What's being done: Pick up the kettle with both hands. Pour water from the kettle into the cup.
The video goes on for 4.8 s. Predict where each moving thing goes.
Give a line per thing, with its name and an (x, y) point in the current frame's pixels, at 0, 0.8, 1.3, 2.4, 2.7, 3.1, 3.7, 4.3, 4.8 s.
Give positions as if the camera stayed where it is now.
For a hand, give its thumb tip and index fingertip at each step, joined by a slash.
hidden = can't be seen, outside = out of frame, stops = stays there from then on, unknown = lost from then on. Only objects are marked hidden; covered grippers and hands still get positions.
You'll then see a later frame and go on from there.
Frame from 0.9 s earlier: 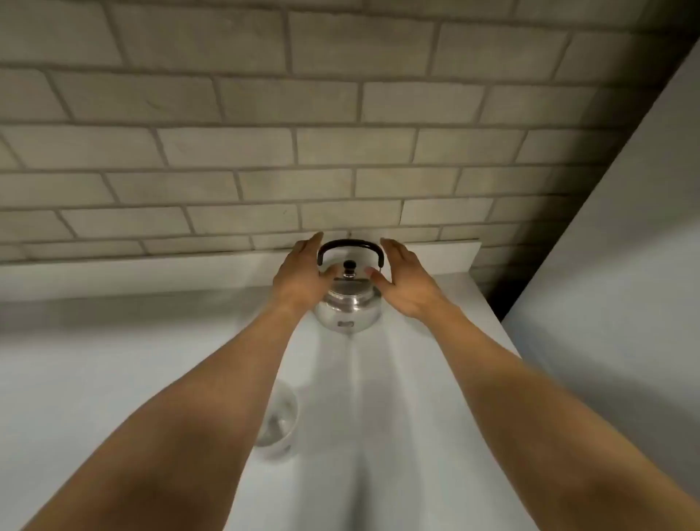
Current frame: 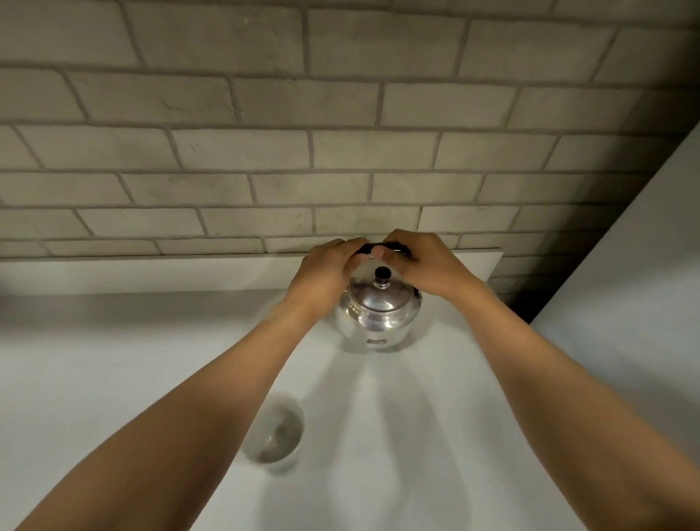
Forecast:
silver kettle with black handle: (380, 305) (413, 429) (400, 440) (411, 421) (416, 420) (417, 419) (414, 417) (405, 413) (403, 408)
left hand: (362, 251)/(368, 245) (412, 472)/(400, 409) (392, 474)/(382, 427) (381, 451)/(373, 403) (381, 452)/(373, 404) (381, 452)/(371, 403) (375, 451)/(366, 404) (366, 447)/(357, 402) (366, 446)/(355, 400)
right hand: (374, 245)/(379, 255) (404, 361)/(413, 367) (362, 376)/(366, 366) (297, 378)/(300, 364) (292, 379)/(298, 372) (282, 384)/(293, 375) (264, 394)/(291, 384) (249, 400)/(273, 390) (249, 399)/(279, 388)

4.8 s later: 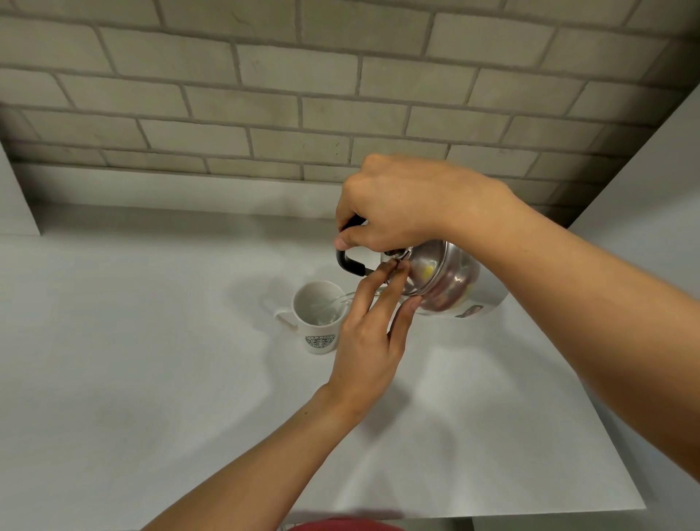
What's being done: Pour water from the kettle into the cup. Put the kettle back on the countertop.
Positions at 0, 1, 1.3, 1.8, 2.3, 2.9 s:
silver kettle with black handle: (441, 267) (438, 272) (438, 280) (436, 292) (437, 291) (391, 221)
left hand: (408, 297)/(401, 264) (404, 298)/(399, 268) (403, 306)/(401, 273) (398, 255)/(389, 225) (421, 236)/(429, 217) (372, 180)/(379, 172)
right hand: (331, 240)/(348, 242) (331, 240)/(347, 241) (352, 230)/(362, 229) (430, 227)/(432, 232) (450, 230)/(444, 231) (431, 194)/(423, 195)

